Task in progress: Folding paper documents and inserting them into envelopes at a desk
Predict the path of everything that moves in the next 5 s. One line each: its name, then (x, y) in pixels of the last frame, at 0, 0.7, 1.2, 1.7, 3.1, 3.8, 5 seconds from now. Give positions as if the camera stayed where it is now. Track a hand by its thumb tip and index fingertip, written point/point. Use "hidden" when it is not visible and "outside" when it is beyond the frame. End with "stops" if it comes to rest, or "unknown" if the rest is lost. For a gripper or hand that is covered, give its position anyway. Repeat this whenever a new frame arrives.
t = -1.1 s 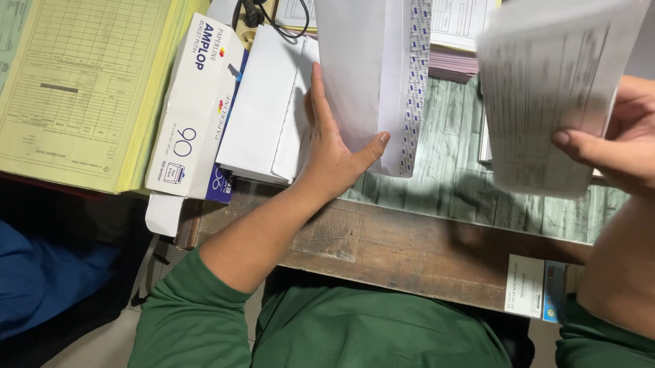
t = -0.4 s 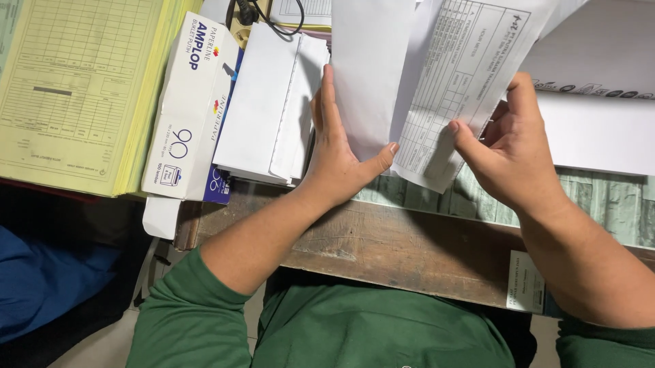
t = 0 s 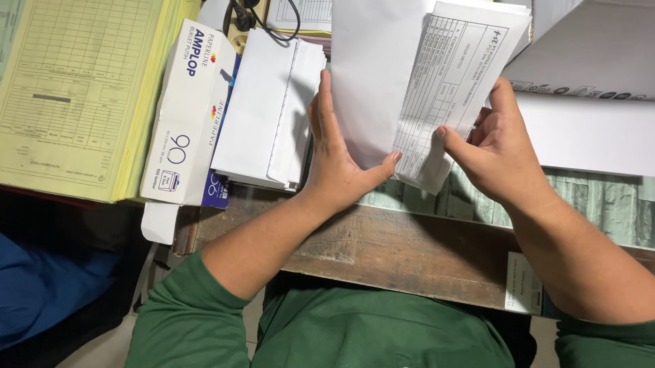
white envelope: (377, 77) (401, 89) (405, 90) (421, 113) (409, 120) (397, 120) (252, 111)
folded printed form: (457, 94) (485, 102) (484, 106) (474, 105) hidden hidden hidden
left hand: (399, 155)/(321, 77) (405, 166)/(337, 92) (404, 169)/(339, 94) (379, 137)/(366, 98) (376, 133)/(379, 100) (373, 131)/(371, 100) (396, 231)/(378, 229)
right hand: (441, 127)/(458, 82) (478, 100)/(479, 98) (468, 104)/(471, 97) (463, 123)/(448, 83) (436, 133)/(443, 102) (449, 136)/(449, 126) (280, 120)/(279, 122)

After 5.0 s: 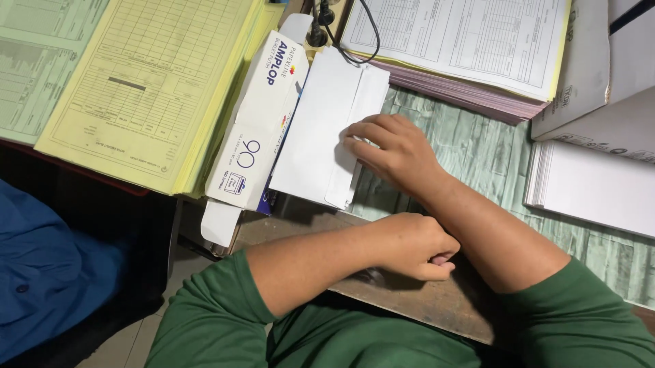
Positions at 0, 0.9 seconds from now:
left hand: (448, 268)/(428, 262) (459, 251)/(447, 250)
right hand: (352, 141)/(351, 143) (500, 163)/(491, 130)

